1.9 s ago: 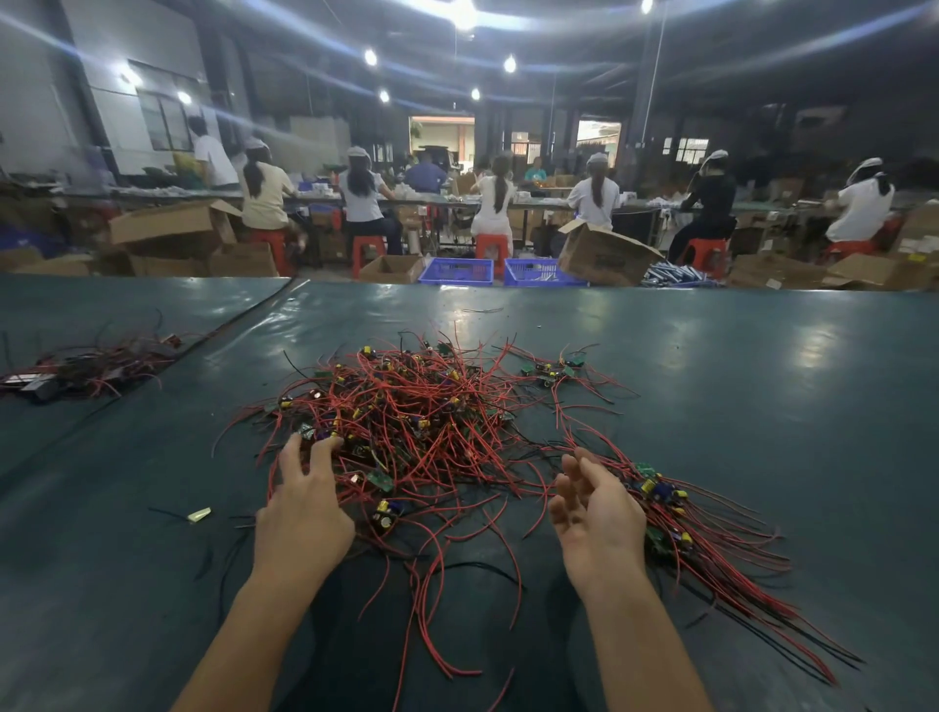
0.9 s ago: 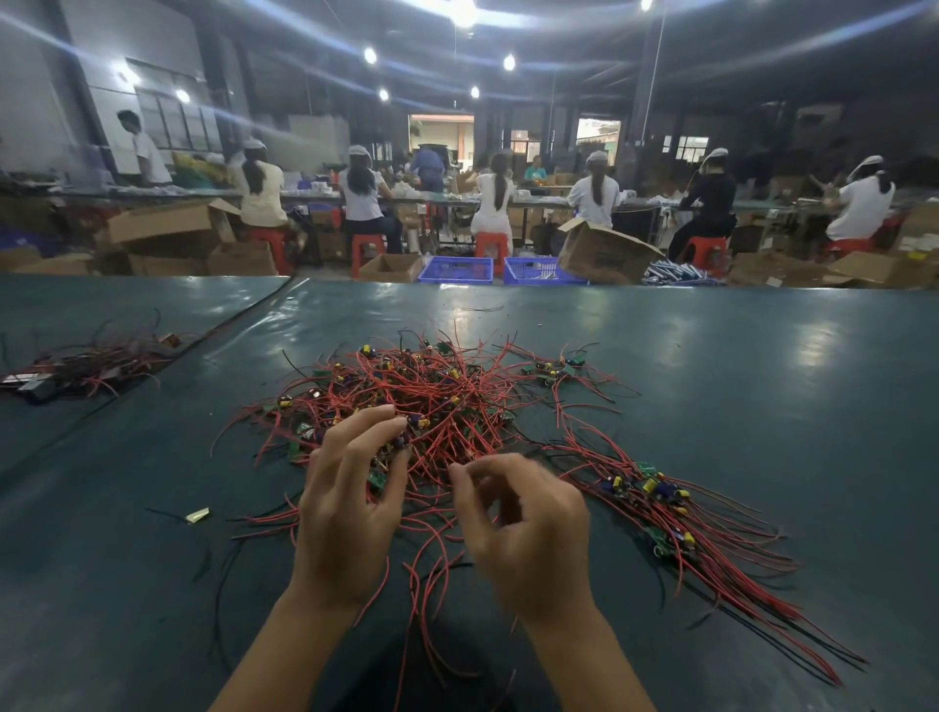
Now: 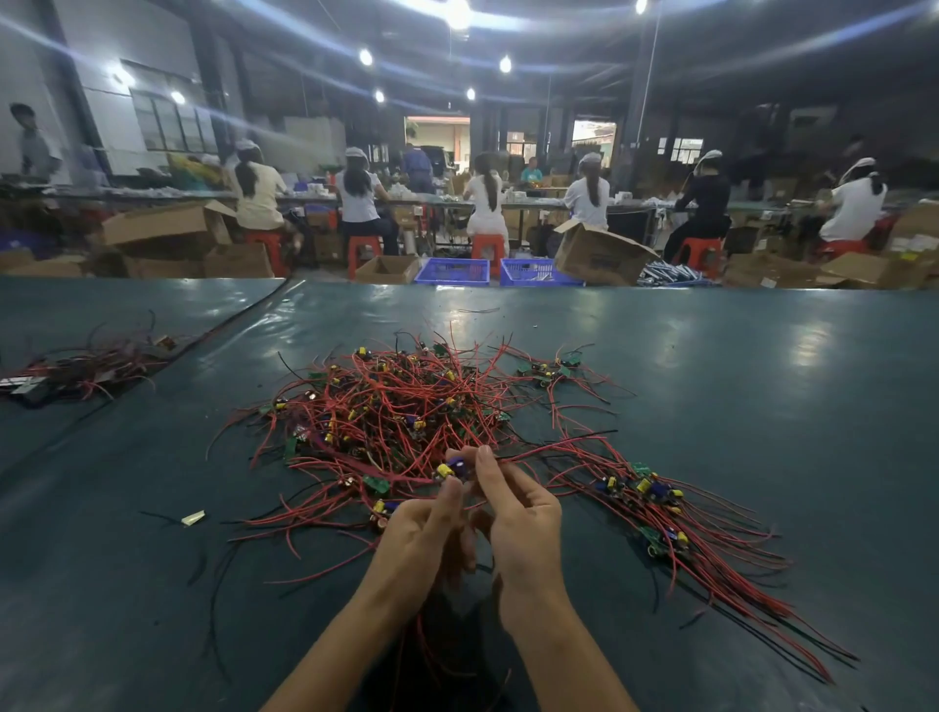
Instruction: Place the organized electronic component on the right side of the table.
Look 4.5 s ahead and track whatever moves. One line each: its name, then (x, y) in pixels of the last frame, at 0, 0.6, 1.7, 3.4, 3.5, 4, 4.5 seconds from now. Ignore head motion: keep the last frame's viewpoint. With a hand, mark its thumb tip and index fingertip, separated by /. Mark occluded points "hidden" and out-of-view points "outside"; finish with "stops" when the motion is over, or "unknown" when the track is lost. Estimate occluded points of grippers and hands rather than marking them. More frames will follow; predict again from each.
small circuit board with red and black wires: (452, 470) (418, 491) (418, 483) (442, 489) (449, 476) (438, 476) (429, 494)
left hand: (458, 467)/(477, 551) (458, 462)/(476, 510) (452, 458)/(466, 507) unknown
right hand: (473, 448)/(450, 459) (478, 465)/(455, 459) (456, 473)/(450, 471) (449, 472)/(440, 485) (451, 464)/(441, 485) (448, 462)/(437, 483) (453, 477)/(442, 483)

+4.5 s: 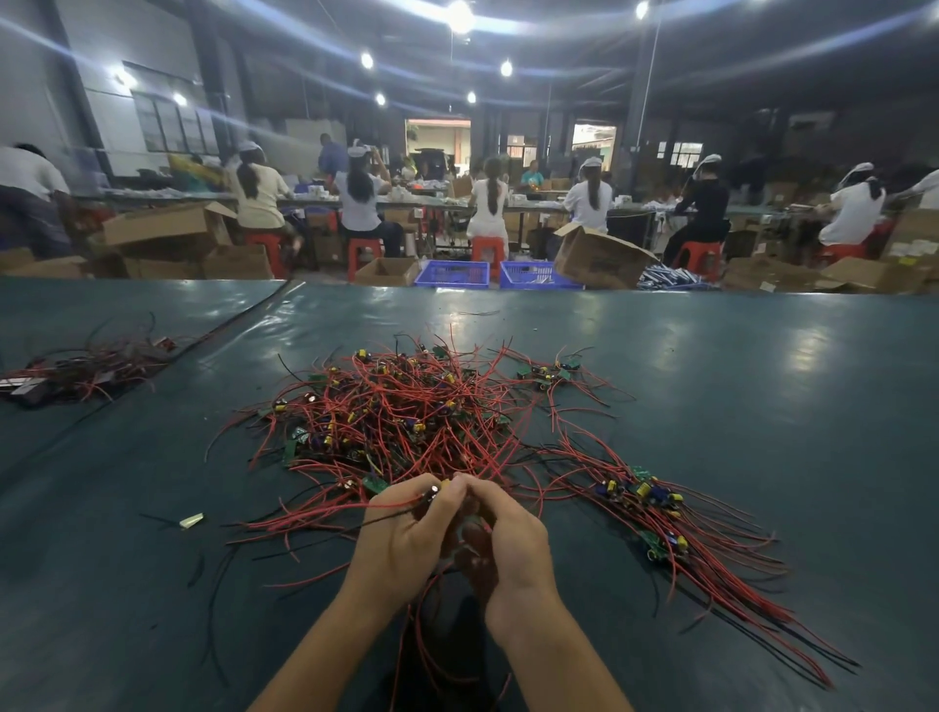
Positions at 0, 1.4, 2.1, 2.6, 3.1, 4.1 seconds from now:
small circuit board with red and black wires: (427, 498) (444, 498) (602, 452) (631, 479) stops
small circuit board with red and black wires: hidden hidden hidden (380, 511) (388, 502) (452, 462)
left hand: (461, 474)/(453, 522) (469, 484)/(463, 538) (477, 491)/(479, 518) (373, 508)/(388, 486) (406, 496)/(407, 480) (446, 485)/(448, 461)
right hand: (451, 481)/(440, 487) (541, 448)/(523, 447) (622, 446)/(601, 460) (599, 473)/(597, 467) (563, 455)/(554, 450) (472, 446)/(434, 475)

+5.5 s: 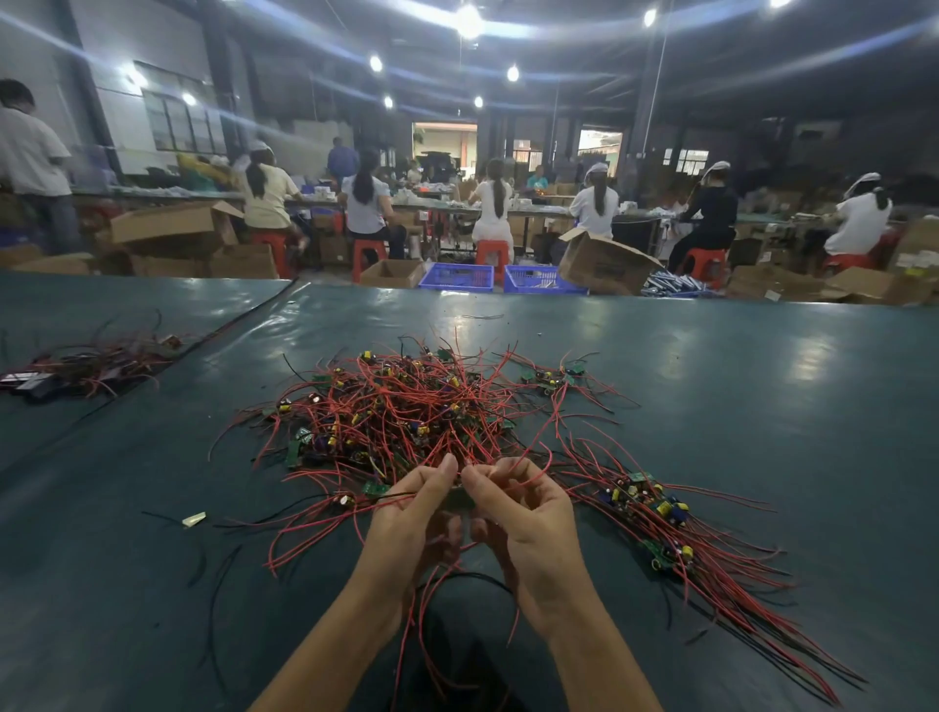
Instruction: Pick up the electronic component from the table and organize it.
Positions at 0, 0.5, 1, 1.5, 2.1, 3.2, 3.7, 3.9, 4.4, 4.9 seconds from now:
small circuit board with red and black wires: (458, 492) (455, 494) (438, 490) (432, 497) (430, 500) (422, 500) (408, 445) (378, 445) (455, 489) (467, 519)
left hand: (456, 460)/(483, 481) (473, 474)/(473, 506) (476, 476)/(487, 514) (463, 474)/(472, 511) (460, 485)/(473, 513) (462, 488)/(466, 527) (419, 449)/(438, 453) (366, 431)/(406, 451) unknown
right hand: (461, 483)/(479, 488) (471, 466)/(465, 498) (464, 472)/(452, 487) (464, 464)/(450, 491) (453, 484)/(443, 482) (543, 460)/(526, 457) (533, 450)/(512, 445) (506, 454)/(484, 447) (459, 475)/(443, 503) (478, 479)/(464, 487)

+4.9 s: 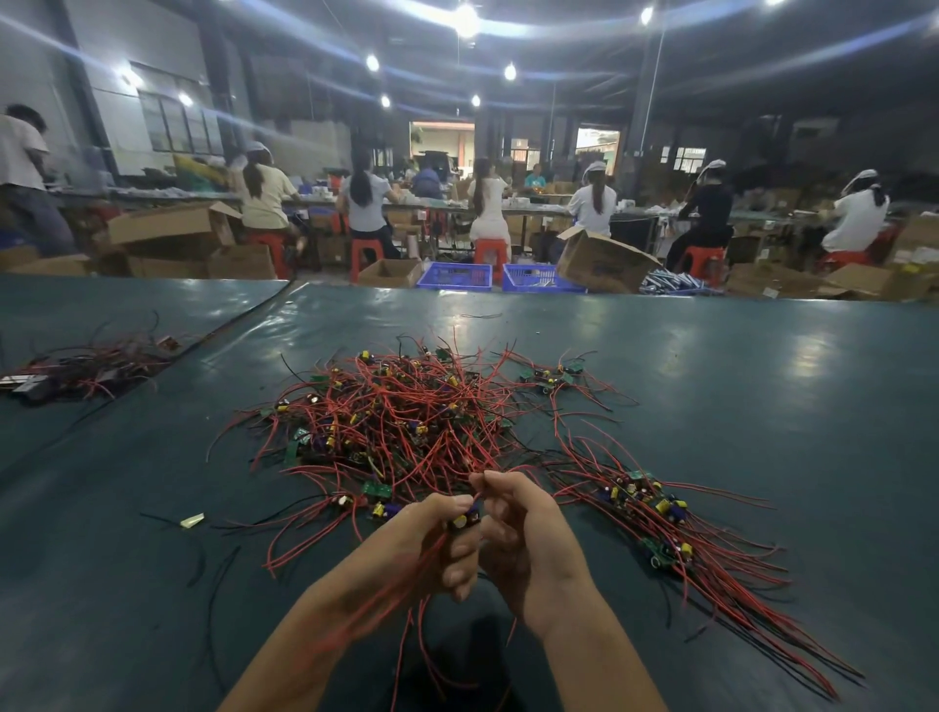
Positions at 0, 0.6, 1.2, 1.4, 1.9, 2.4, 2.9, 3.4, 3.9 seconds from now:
small circuit board with red and black wires: (465, 518) (468, 528) (465, 534) (461, 498) (467, 477) (633, 485) (613, 538) stops
small circuit board with red and black wires: (384, 511) (384, 511) (384, 511) (384, 511) (384, 511) (384, 511) (384, 511) (390, 485) (402, 521)
left hand: (469, 500)/(479, 528) (477, 519)/(470, 560) (445, 517)/(459, 578) (471, 487)/(484, 548) (453, 463)/(512, 522) (450, 472)/(479, 510) (384, 512)/(383, 461) (387, 487)/(389, 456) (402, 513)/(415, 488)
right hand: (476, 478)/(461, 486) (515, 457)/(496, 463) (523, 465)/(502, 459) (495, 449)/(470, 473) (473, 464)/(464, 475) (610, 468)/(624, 438) (493, 493)/(500, 462) (480, 494)/(485, 466) (461, 501)/(460, 490)

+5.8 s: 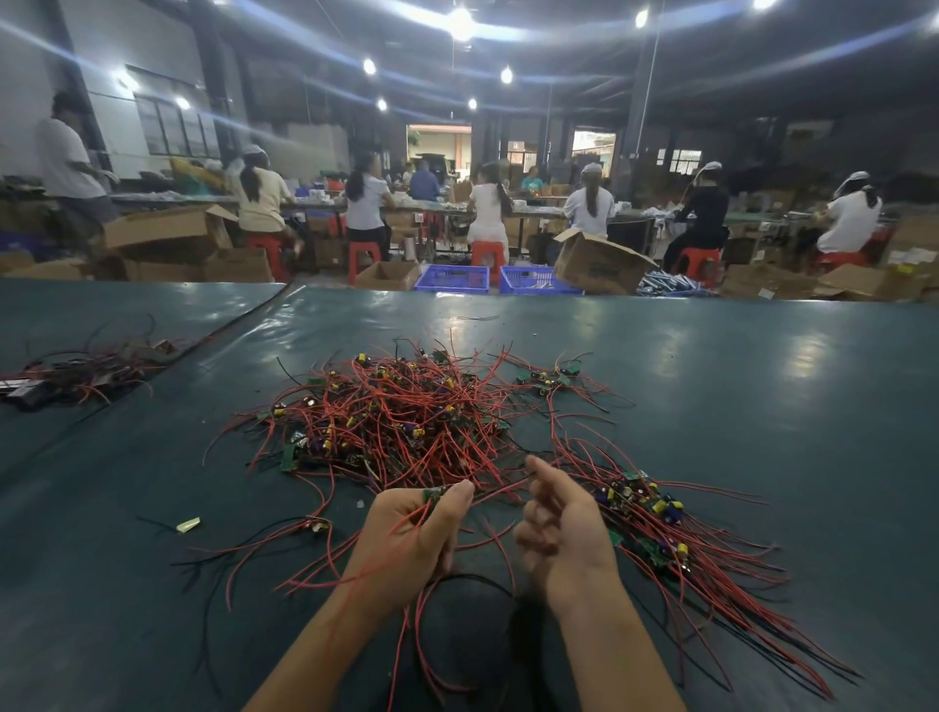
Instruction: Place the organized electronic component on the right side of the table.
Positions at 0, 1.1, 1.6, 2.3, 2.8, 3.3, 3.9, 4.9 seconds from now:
small circuit board with red and black wires: (434, 498) (395, 464) (440, 516) (444, 479) (429, 487) (454, 497) (446, 493) (477, 462)
left hand: (469, 472)/(448, 562) (426, 452)/(444, 481) (467, 484)/(483, 530) (460, 505)/(465, 517) (457, 473)/(457, 522) (472, 495)/(445, 558) (468, 485)/(445, 551) (448, 468)/(452, 539)
right hand: (522, 466)/(523, 475) (522, 461)/(495, 451) (456, 468)/(433, 512) (465, 469)/(449, 482) (440, 492)/(432, 500) (504, 473)/(493, 475) (470, 473)/(452, 479) (496, 450)/(470, 474)

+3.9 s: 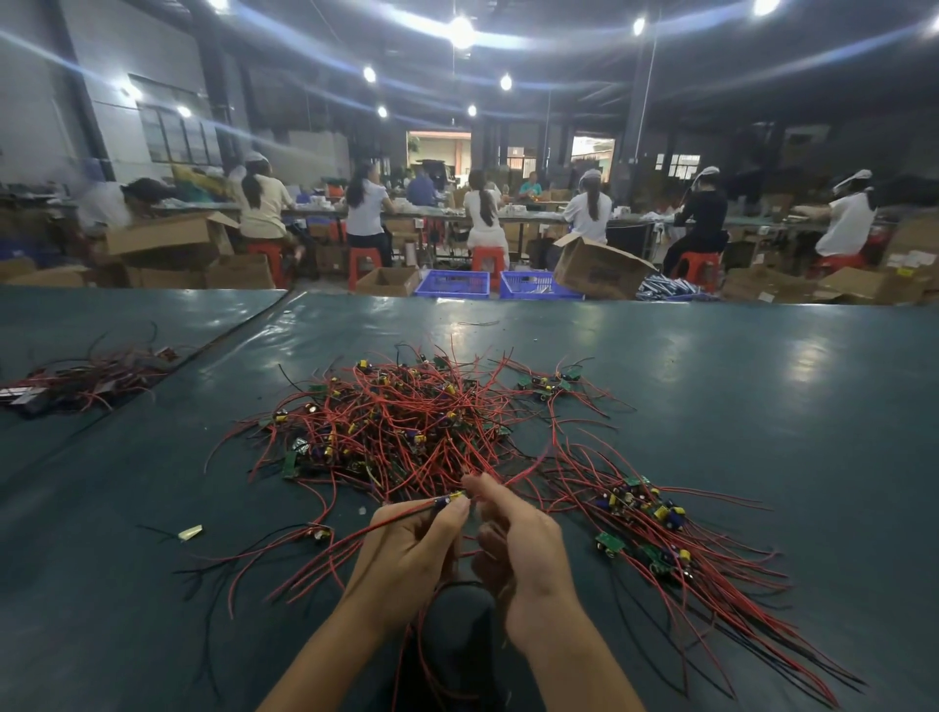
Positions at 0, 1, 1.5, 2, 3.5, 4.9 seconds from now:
small circuit board with red and black wires: (449, 501) (480, 471) (627, 501) stops
small circuit board with red and black wires: hidden hidden (401, 519) (396, 516) (458, 482) (459, 502)
left hand: (470, 492)/(448, 558) (450, 474)/(454, 546) (425, 509)/(420, 508) (398, 519)/(382, 486) (449, 510)/(448, 442) (444, 479)/(454, 490)
right hand: (472, 480)/(455, 485) (498, 456)/(472, 480) (602, 486)/(596, 493) (592, 493)/(589, 493) (449, 482)/(448, 484) (461, 474)/(443, 499)

